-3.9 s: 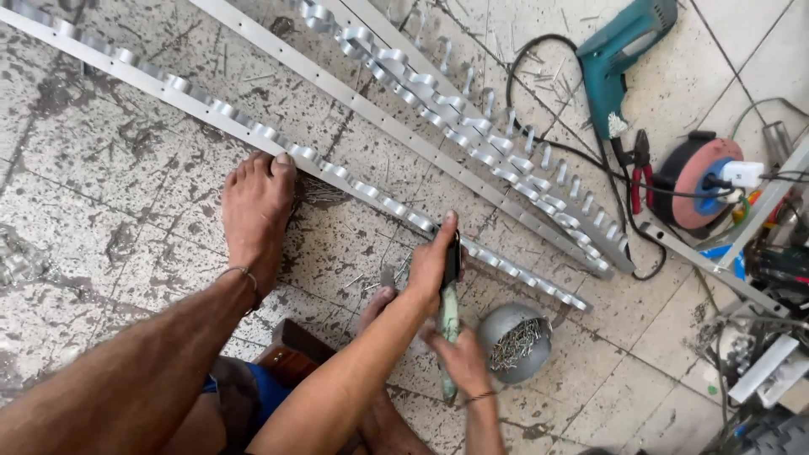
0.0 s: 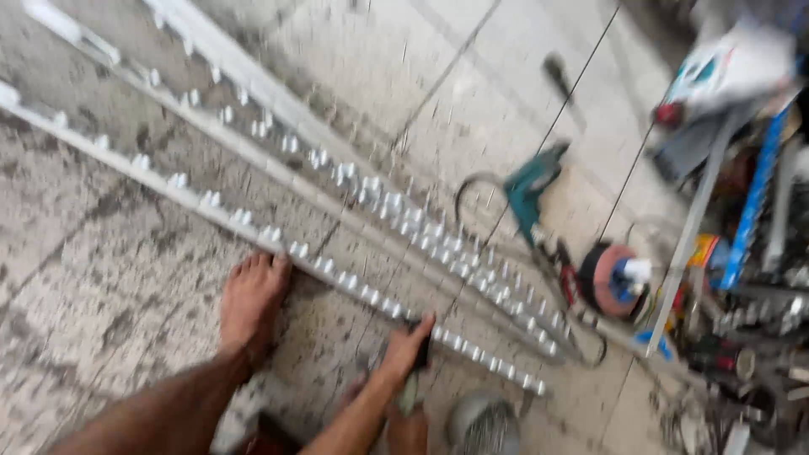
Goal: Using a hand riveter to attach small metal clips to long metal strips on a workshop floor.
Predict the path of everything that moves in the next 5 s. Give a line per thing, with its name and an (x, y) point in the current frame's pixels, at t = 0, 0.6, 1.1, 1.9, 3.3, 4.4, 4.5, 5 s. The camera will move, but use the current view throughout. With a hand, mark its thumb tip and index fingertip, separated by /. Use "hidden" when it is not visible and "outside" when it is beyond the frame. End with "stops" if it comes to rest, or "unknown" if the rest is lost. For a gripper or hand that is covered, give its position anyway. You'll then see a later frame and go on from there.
hand riveter with pale green handle: (412, 377) (447, 400) (455, 419) (431, 403) (422, 387) (467, 409) (467, 414) (414, 401)
small silver blind rivet: hidden hidden hidden (509, 425) (489, 410) (481, 329) (486, 336) hidden
left hand: (279, 276)/(279, 264) (273, 250)/(275, 261) (273, 238)/(275, 249) (281, 232)/(283, 244) (288, 243)/(291, 251) (274, 239)/(281, 254) (293, 248)/(297, 259) (391, 299)/(400, 294)
right hand: (391, 437)/(390, 440) (498, 449)/(494, 452) (472, 424)/(473, 423) (525, 416)/(524, 410) (501, 408)/(488, 405) (438, 416)/(437, 404) (439, 417)/(443, 386) (395, 403)/(397, 391)

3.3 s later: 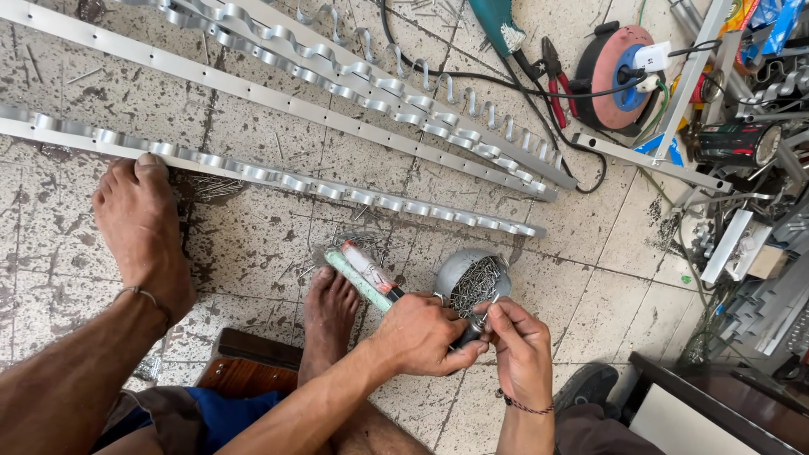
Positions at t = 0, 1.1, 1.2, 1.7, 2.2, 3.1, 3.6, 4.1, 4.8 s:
hand riveter with pale green handle: (404, 303) (457, 322) (456, 332) (401, 317) (403, 281) (410, 278) (435, 278) (422, 274) (419, 280)
small silver blind rivet: (484, 317) (463, 227) (468, 237) hidden hidden hidden hidden hidden hidden
left hand: (167, 180)/(185, 188) (137, 184)/(164, 200) (175, 188)/(192, 199) (350, 207)/(360, 198) (351, 207)/(371, 201) (429, 201)/(431, 234) (445, 230)/(439, 245) (433, 205)/(448, 242) (441, 223)/(439, 241)
right hand: (497, 313)/(482, 311) (426, 335)/(423, 321) (425, 342)/(424, 306) (378, 326)/(381, 309) (378, 278)/(390, 265) (392, 303)/(390, 292) (424, 315)/(448, 342) (409, 328)/(418, 336) (399, 333)/(408, 351)

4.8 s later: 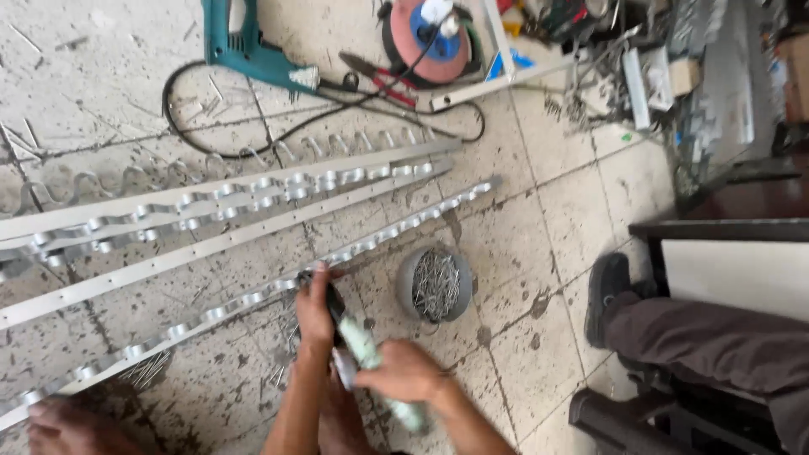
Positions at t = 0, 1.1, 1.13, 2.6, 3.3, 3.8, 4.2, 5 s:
hand riveter with pale green handle: (346, 326) (353, 361) (352, 363) (323, 358) (319, 357) (314, 360) (308, 360) (327, 350)
small silver blind rivet: hidden hidden hidden (396, 314) (394, 318) (387, 319) (317, 288) (269, 297)
left hand: (322, 270)/(345, 277) (289, 314)/(332, 333) (297, 314)/(343, 328) (398, 338)/(384, 358) (398, 342)/(378, 355) (392, 338)/(365, 312) (329, 300)/(319, 271) (247, 316)/(243, 294)
right hand: (362, 383)/(383, 390) (440, 335)/(430, 320) (439, 330)/(434, 323) (401, 302)/(388, 299) (394, 297)/(385, 313) (390, 304)/(383, 321) (374, 386)/(348, 328) (323, 367)/(321, 339)

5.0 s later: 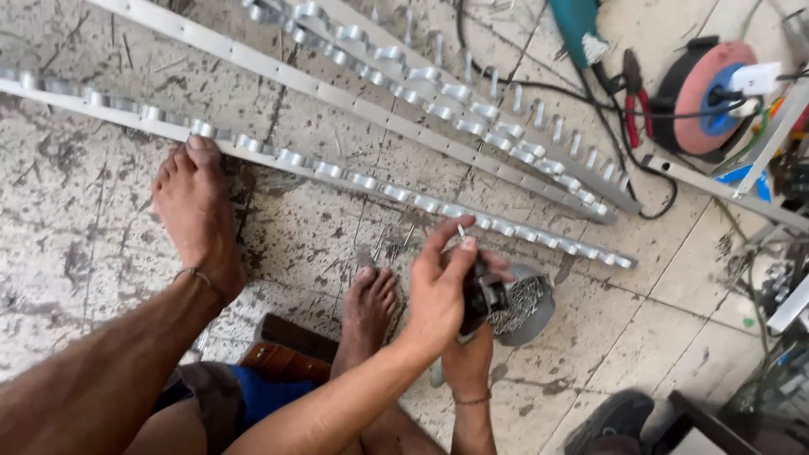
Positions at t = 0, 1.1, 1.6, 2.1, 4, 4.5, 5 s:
hand riveter with pale green handle: (470, 316) (433, 284) (456, 281) (450, 299) (443, 285) (438, 312) (438, 299)
left hand: (464, 242)/(466, 219) (456, 228)/(451, 242) (457, 206)/(457, 244) (475, 236)/(459, 254) (389, 308)/(403, 281) (483, 285)/(431, 246) (465, 241)/(456, 253)
right hand: (436, 316)/(446, 292) (409, 289)/(417, 273) (423, 289)/(435, 264) (425, 293)/(449, 265) (432, 282)/(443, 270) (419, 286)/(432, 278) (422, 314)/(424, 286)

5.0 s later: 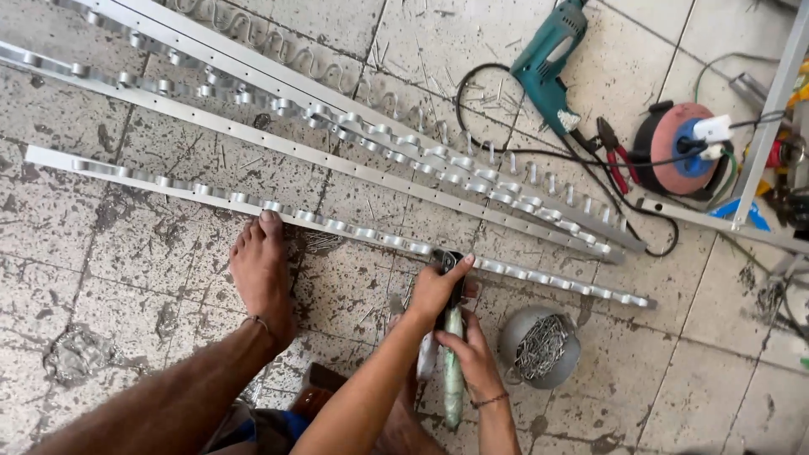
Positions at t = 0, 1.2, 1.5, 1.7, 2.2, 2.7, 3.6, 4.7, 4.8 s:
hand riveter with pale green handle: (451, 322) (469, 313) (452, 313) (449, 304) (453, 321) (454, 324) (500, 347) (484, 343) (481, 343)
left hand: (466, 264)/(462, 279) (464, 259)/(464, 277) (453, 244)/(461, 267) (450, 242)/(460, 266) (453, 249)/(453, 275) (452, 254)/(471, 280) (489, 308)/(501, 348) (556, 386)/(517, 387) (553, 386)/(514, 387)
right hand: (438, 337)/(439, 315) (459, 366)/(472, 371) (440, 346)/(439, 336) (434, 336)/(438, 339) (437, 351)/(434, 346) (438, 351)/(439, 356) (523, 355)/(534, 342) (580, 360)/(568, 346) (581, 359)/(567, 345)

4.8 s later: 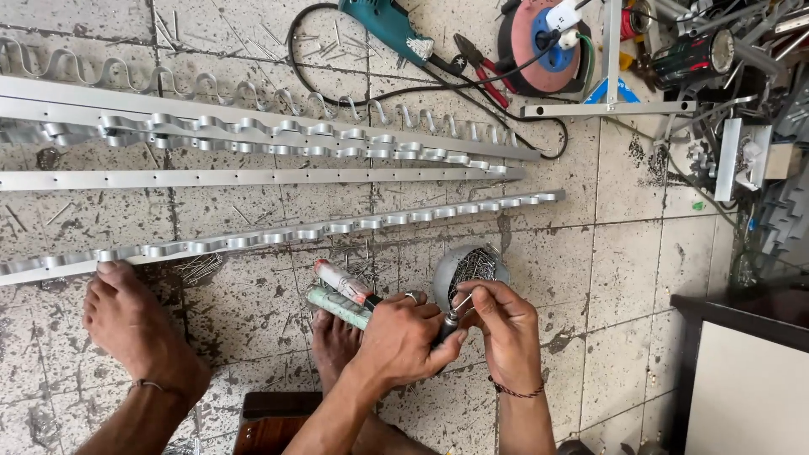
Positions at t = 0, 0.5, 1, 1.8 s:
hand riveter with pale green handle: (383, 316) (356, 314) (392, 315) (350, 302)
left hand: (460, 333)/(429, 345) (446, 311)/(420, 256) (334, 254)/(349, 231) (305, 273)/(280, 248)
right hand: (478, 297)/(464, 287) (441, 294)/(432, 291) (391, 360)/(406, 308) (340, 321)/(332, 308)

